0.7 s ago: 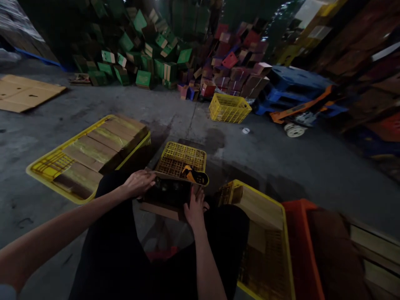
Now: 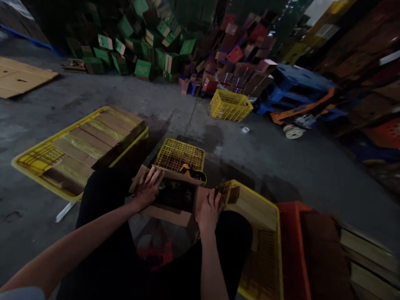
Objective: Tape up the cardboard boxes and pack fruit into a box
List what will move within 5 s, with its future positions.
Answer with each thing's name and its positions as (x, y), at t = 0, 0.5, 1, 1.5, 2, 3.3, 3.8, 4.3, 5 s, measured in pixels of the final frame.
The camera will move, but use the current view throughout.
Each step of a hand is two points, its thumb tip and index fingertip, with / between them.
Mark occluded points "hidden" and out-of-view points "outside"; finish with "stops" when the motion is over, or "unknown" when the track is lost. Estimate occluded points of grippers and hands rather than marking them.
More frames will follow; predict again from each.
left hand: (155, 188)/(163, 173) (159, 186)/(164, 170) (156, 186)/(163, 171) (158, 184)/(163, 171) (161, 178)/(167, 166) unknown
right hand: (204, 208)/(205, 192) (182, 191)/(189, 175) (190, 185)/(194, 174) (185, 184)/(193, 174) (178, 195)/(182, 189) (162, 181)/(155, 181) (188, 196)/(182, 194) (172, 193)/(169, 185) (182, 193)/(181, 183)

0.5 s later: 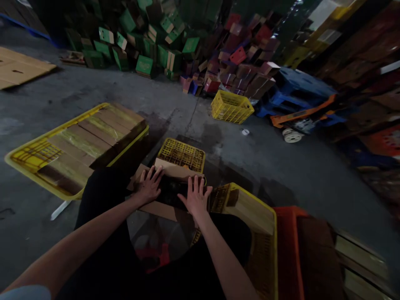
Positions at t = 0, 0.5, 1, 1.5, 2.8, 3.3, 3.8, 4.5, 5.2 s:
right hand: (181, 193)/(190, 177) (191, 187)/(194, 176) (185, 186)/(193, 176) (178, 197)/(181, 191) (162, 182)/(154, 182) (187, 199)/(182, 196) (172, 195)/(169, 186) (182, 194)/(181, 184) (183, 194)/(183, 189)

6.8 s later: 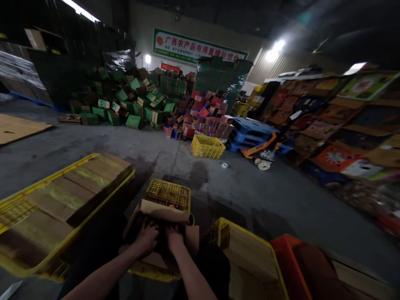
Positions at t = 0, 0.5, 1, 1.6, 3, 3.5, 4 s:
left hand: (155, 240)/(161, 236) (149, 236)/(159, 226) (158, 231)/(163, 221) (150, 228)/(157, 226) (150, 239)/(154, 227) (155, 234)/(151, 232) (155, 225)/(154, 227)

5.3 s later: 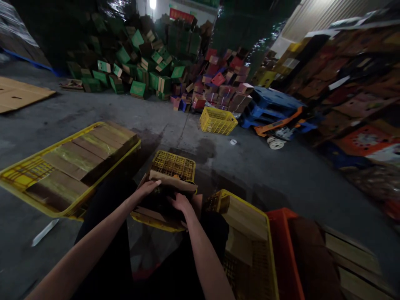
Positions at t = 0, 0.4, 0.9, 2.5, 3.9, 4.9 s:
bumpy green fruit: (157, 190) hidden hidden (163, 190) (164, 200) (166, 199)
left hand: (161, 180)/(161, 188) (162, 196)/(162, 188) (156, 196)/(160, 188) (165, 195)/(164, 184) (165, 204)/(168, 201) (165, 192)/(171, 187)

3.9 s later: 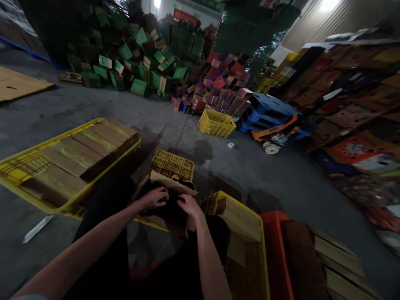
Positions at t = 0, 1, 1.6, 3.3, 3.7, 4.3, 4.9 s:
bumpy green fruit: (164, 199) (166, 198) (161, 196) (163, 189) (162, 188) hidden hidden
left hand: (164, 203)/(168, 201) (166, 192)/(172, 187) (164, 189)/(168, 186) (161, 178)/(164, 177) (158, 174)/(162, 178) (162, 182)/(160, 189) (163, 186)/(162, 191)

